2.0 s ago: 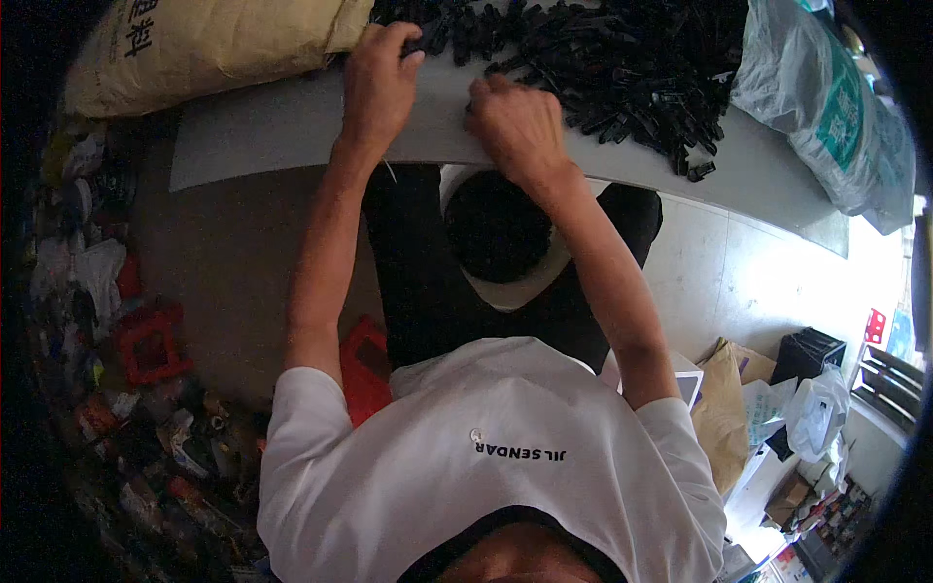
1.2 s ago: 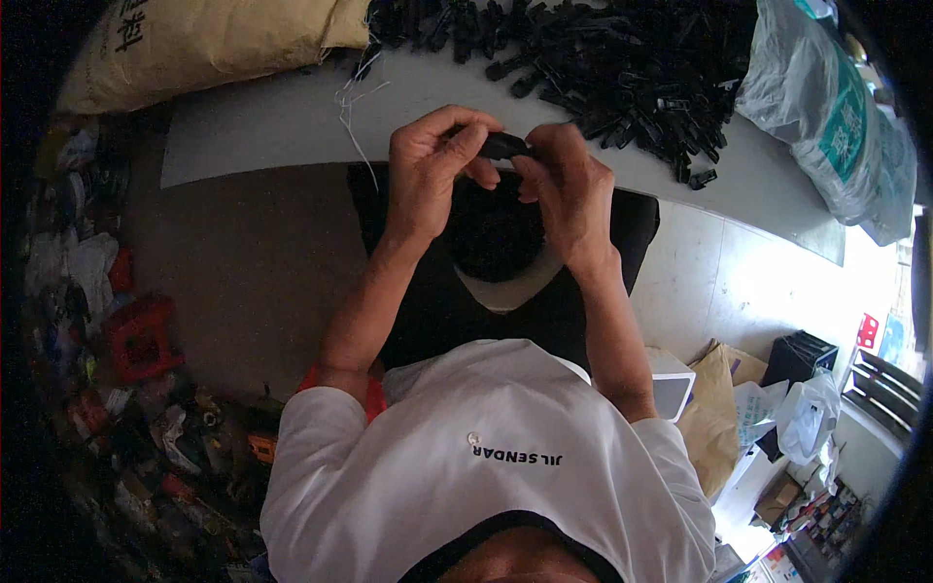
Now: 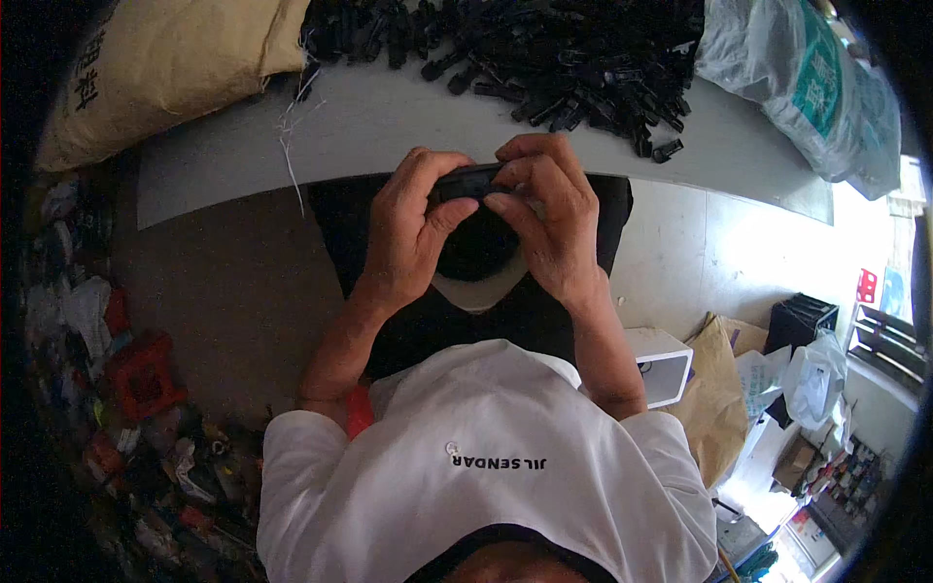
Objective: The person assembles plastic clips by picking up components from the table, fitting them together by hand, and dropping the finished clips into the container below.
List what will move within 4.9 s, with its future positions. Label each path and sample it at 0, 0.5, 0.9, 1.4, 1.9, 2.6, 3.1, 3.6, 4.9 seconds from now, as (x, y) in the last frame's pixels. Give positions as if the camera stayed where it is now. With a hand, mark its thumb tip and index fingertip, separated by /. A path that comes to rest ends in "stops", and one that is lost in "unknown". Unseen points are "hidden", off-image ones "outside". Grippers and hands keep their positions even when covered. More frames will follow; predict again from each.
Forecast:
long black plastic clip body: (466, 178) (469, 188) (477, 197) hidden hidden hidden hidden hidden hidden
long black plastic clip body: hidden hidden hidden hidden (405, 71) (436, 128) (463, 150) (467, 161) hidden
short black plastic clip lever: hidden hidden hidden (465, 80) (462, 80) (468, 132) (473, 170) (475, 177) hidden
left hand: (480, 198)/(470, 163) (474, 199)/(463, 178) (483, 208)/(468, 188) (408, 56)/(409, 31) (414, 89)/(391, 73) (451, 141)/(457, 103) (472, 175)/(471, 134) (475, 188)/(465, 146) (412, 74)/(438, 47)
right hand: (497, 200)/(513, 182) (483, 220)/(494, 172) (489, 224)/(502, 190) (482, 92)/(479, 79) (470, 83)/(466, 70) (483, 151)/(480, 120) (481, 186)/(494, 164) (483, 195)/(499, 174) (506, 95)/(503, 78)

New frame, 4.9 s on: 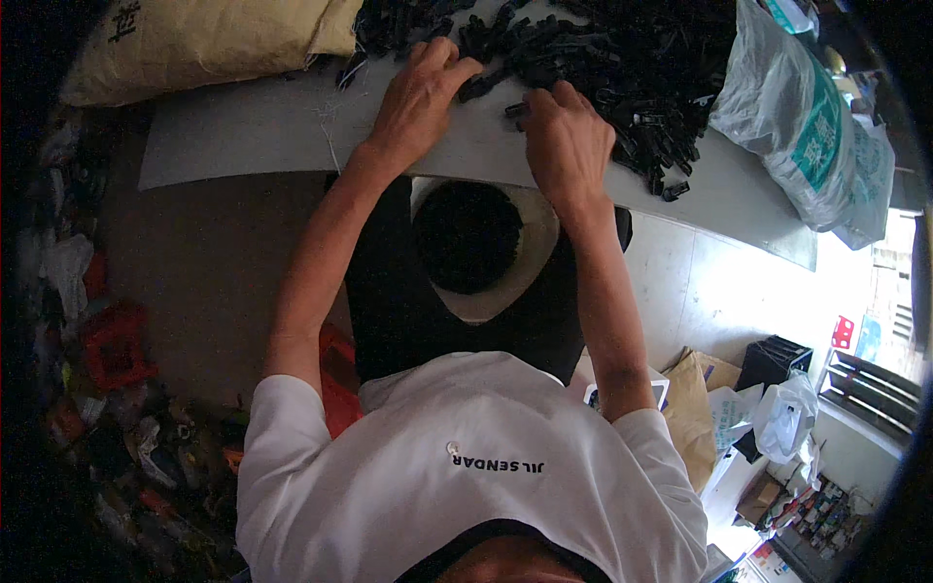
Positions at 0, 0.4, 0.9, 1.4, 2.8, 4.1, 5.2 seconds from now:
long black plastic clip body: (478, 86) (429, 87) (441, 123) (471, 155) (479, 213) hidden hidden
short black plastic clip lever: hidden hidden (487, 125) (492, 162) (496, 221) hidden hidden
long black plastic clip body: hidden hidden hidden hidden hidden (403, 73) (487, 170)
short black plastic clip lever: hidden hidden hidden hidden (532, 111) (501, 114) (501, 186)
left hand: (445, 85)/(475, 64) (424, 91)/(438, 73) (440, 107)/(437, 107) (473, 159)/(465, 148) (489, 219)/(484, 186) (424, 83)/(430, 70) (496, 190)/(485, 162)
right hand: (532, 120)/(532, 104) (492, 88)/(488, 79) (495, 139)/(492, 127) (497, 169)/(511, 161) (501, 236)/(511, 205) (516, 123)/(513, 100) (499, 199)/(514, 183)

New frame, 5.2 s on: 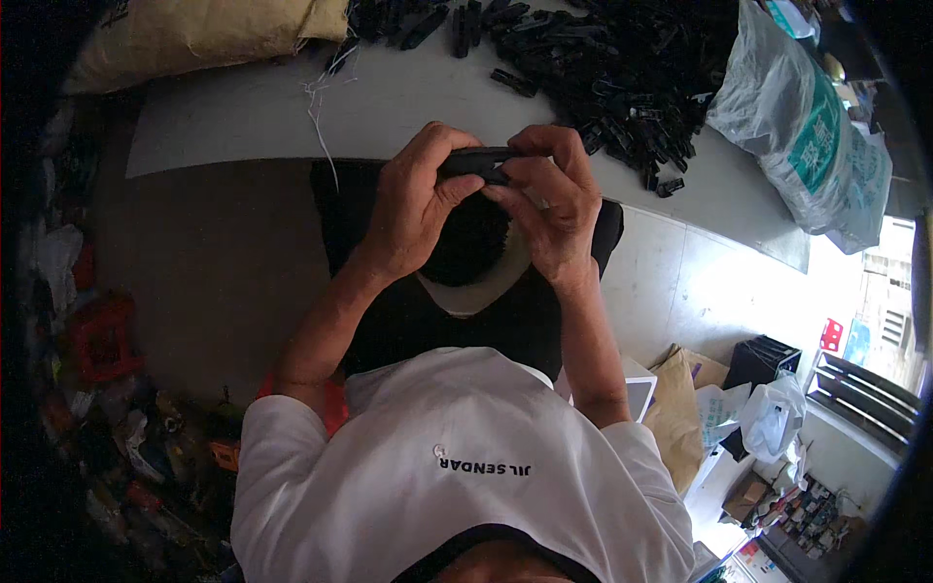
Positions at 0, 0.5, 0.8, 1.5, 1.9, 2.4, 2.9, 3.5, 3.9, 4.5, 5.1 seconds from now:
long black plastic clip body: (478, 159) (478, 168) (474, 188) hidden hidden hidden hidden hidden hidden hidden hidden
long black plastic clip body: (461, 32) (461, 32) (461, 32) (456, 60) (453, 76) (482, 153) (483, 165) (475, 188) hidden hidden hidden
short black plastic clip lever: (513, 82) (513, 82) (513, 82) (512, 95) (511, 103) (503, 164) (499, 183) (495, 204) hidden hidden hidden
long black plastic clip body: hidden hidden hidden hidden hidden hidden hidden hidden hidden (444, 78) (405, 78)
short black plastic clip lever: hidden hidden hidden hidden hidden hidden hidden hidden hidden (521, 116) (511, 97)
left hand: (487, 179)/(477, 150) (486, 179)/(473, 161) (486, 198)/(473, 176) (467, 52)/(463, 16) (446, 71)/(456, 68) (482, 159)/(492, 134) (486, 183)/(488, 158) (485, 203)/(474, 178) (428, 68)/(417, 43) (444, 93)/(440, 61) (440, 80)/(420, 75)
right hand: (490, 188)/(506, 172) (480, 200)/(499, 164) (480, 214)/(492, 177) (508, 97)/(509, 82) (524, 112)/(525, 104) (501, 178)/(524, 158) (497, 201)/(519, 183) (481, 222)/(495, 179) (488, 195)/(491, 174) (543, 134)/(537, 115) (521, 110)/(521, 98)

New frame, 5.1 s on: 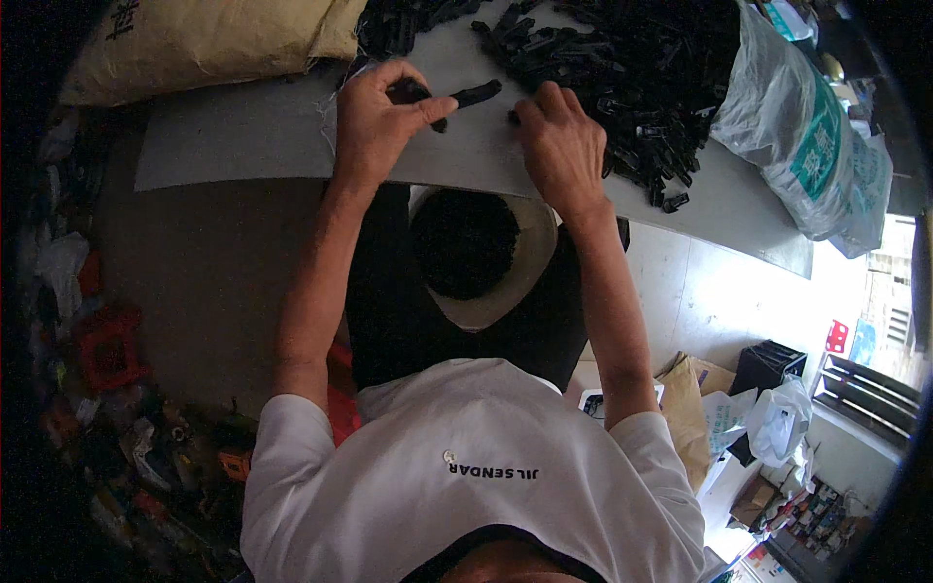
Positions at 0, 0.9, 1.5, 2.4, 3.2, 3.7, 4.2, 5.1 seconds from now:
long black plastic clip body: (415, 99) (464, 152) (486, 177) (481, 203) hidden hidden hidden hidden
short black plastic clip lever: (519, 117) (501, 161) (499, 196) (497, 216) hidden hidden hidden hidden
long black plastic clip body: (472, 95) (472, 95) (472, 95) (472, 95) (472, 95) (448, 76) (485, 149) (496, 197)
short black plastic clip lever: hidden hidden (541, 150) (541, 150) (541, 150) (522, 124) (513, 156) (511, 218)
left hand: (451, 102)/(430, 96) (478, 152)/(483, 148) (494, 202)/(487, 163) (486, 216)/(474, 192) (468, 128)/(459, 90) (462, 90)/(453, 72) (489, 134)/(491, 141) (497, 206)/(488, 185)
right hand: (530, 130)/(529, 118) (497, 178)/(507, 163) (496, 214)/(518, 195) (485, 232)/(497, 192) (515, 176)/(534, 158) (523, 126)/(523, 115) (507, 170)/(515, 158) (501, 225)/(521, 192)

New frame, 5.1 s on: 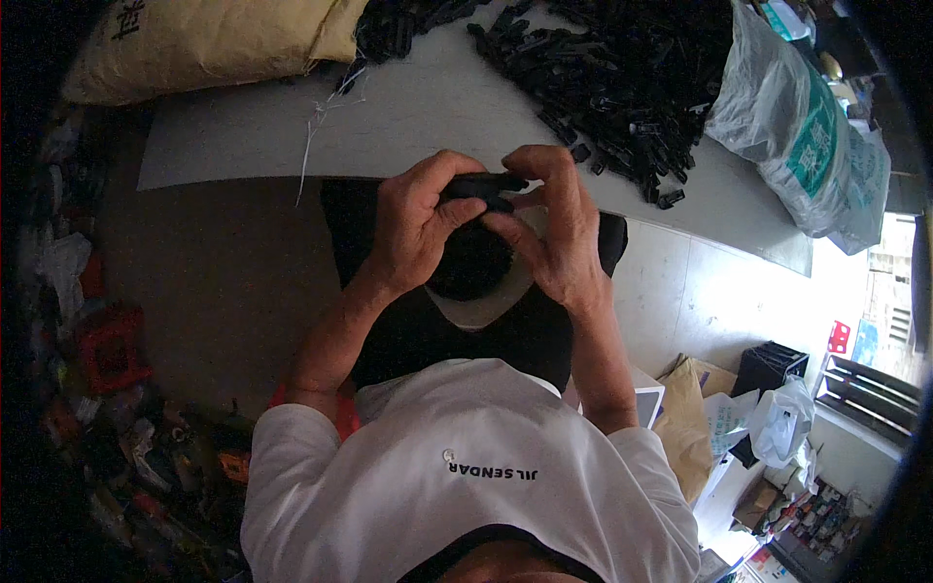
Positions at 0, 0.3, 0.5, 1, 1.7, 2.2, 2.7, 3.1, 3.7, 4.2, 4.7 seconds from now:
long black plastic clip body: (483, 184) (482, 204) (483, 212) hidden hidden hidden hidden hidden hidden hidden hidden
short black plastic clip lever: (496, 201) (498, 215) (496, 221) hidden hidden hidden hidden hidden hidden hidden hidden
long black plastic clip body: hidden hidden hidden hidden (463, 80) (484, 152) (498, 177) (486, 187) hidden hidden hidden
short black plastic clip lever: (577, 153) (577, 153) (577, 153) (561, 147) (539, 138) (524, 165) (511, 191) (504, 195) hidden hidden hidden
left hand: (487, 197)/(478, 177) (486, 214)/(474, 193) (485, 231)/(471, 210) (466, 69)/(491, 37) (460, 78)/(463, 71) (506, 163)/(511, 154) (512, 199)/(505, 157) (497, 199)/(488, 176) (466, 146)/(462, 105) (447, 60)/(464, 29) (435, 87)/(427, 57)
right hand: (492, 216)/(510, 182) (481, 231)/(485, 189) (480, 242)/(483, 206) (551, 167)/(560, 151) (547, 156)/(550, 138) (509, 178)/(517, 162) (505, 206)/(529, 196) (489, 222)/(508, 185) (491, 228)/(501, 203) (542, 136)/(536, 109) (527, 143)/(536, 120)

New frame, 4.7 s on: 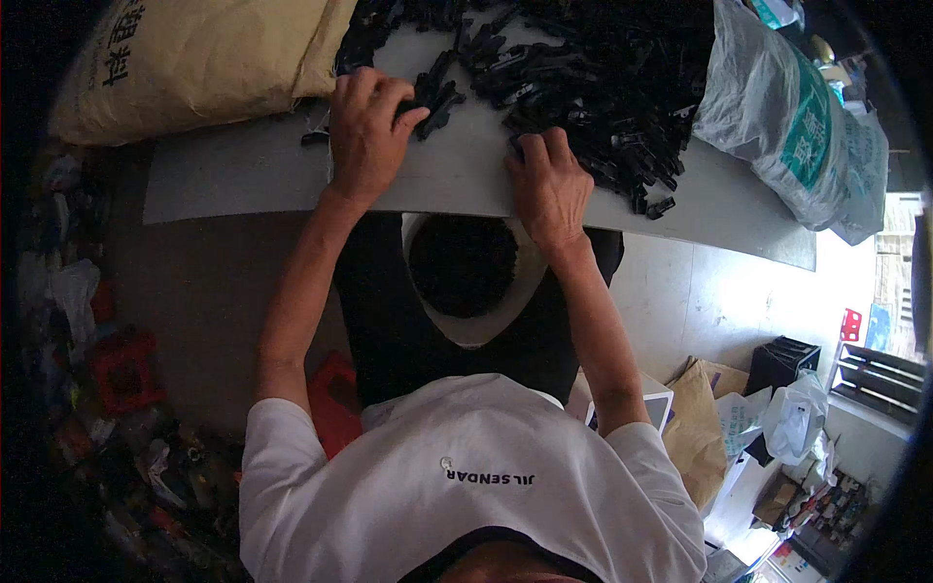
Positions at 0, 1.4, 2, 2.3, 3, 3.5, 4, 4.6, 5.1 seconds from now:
long black plastic clip body: (407, 109) (436, 126) (464, 185) (475, 186) (477, 197) (475, 214) (474, 237) hidden hidden
short black plastic clip lever: (518, 146) (517, 160) (498, 195) (500, 200) (496, 214) (488, 227) (491, 246) hidden hidden
left hand: (421, 115)/(410, 87) (444, 136)/(450, 118) (471, 193)/(478, 175) (479, 202)/(483, 182) (481, 217)/(479, 190) (469, 226)/(469, 211) (480, 252)/(475, 224) (428, 191)/(409, 168) (408, 142)/(396, 127)
right hand: (516, 164)/(524, 141) (526, 169)/(530, 151) (492, 204)/(498, 193) (502, 209)/(517, 190) (487, 228)/(504, 213) (473, 246)/(490, 201) (478, 255)/(495, 224) (502, 230)/(511, 214) (513, 140)/(515, 130)

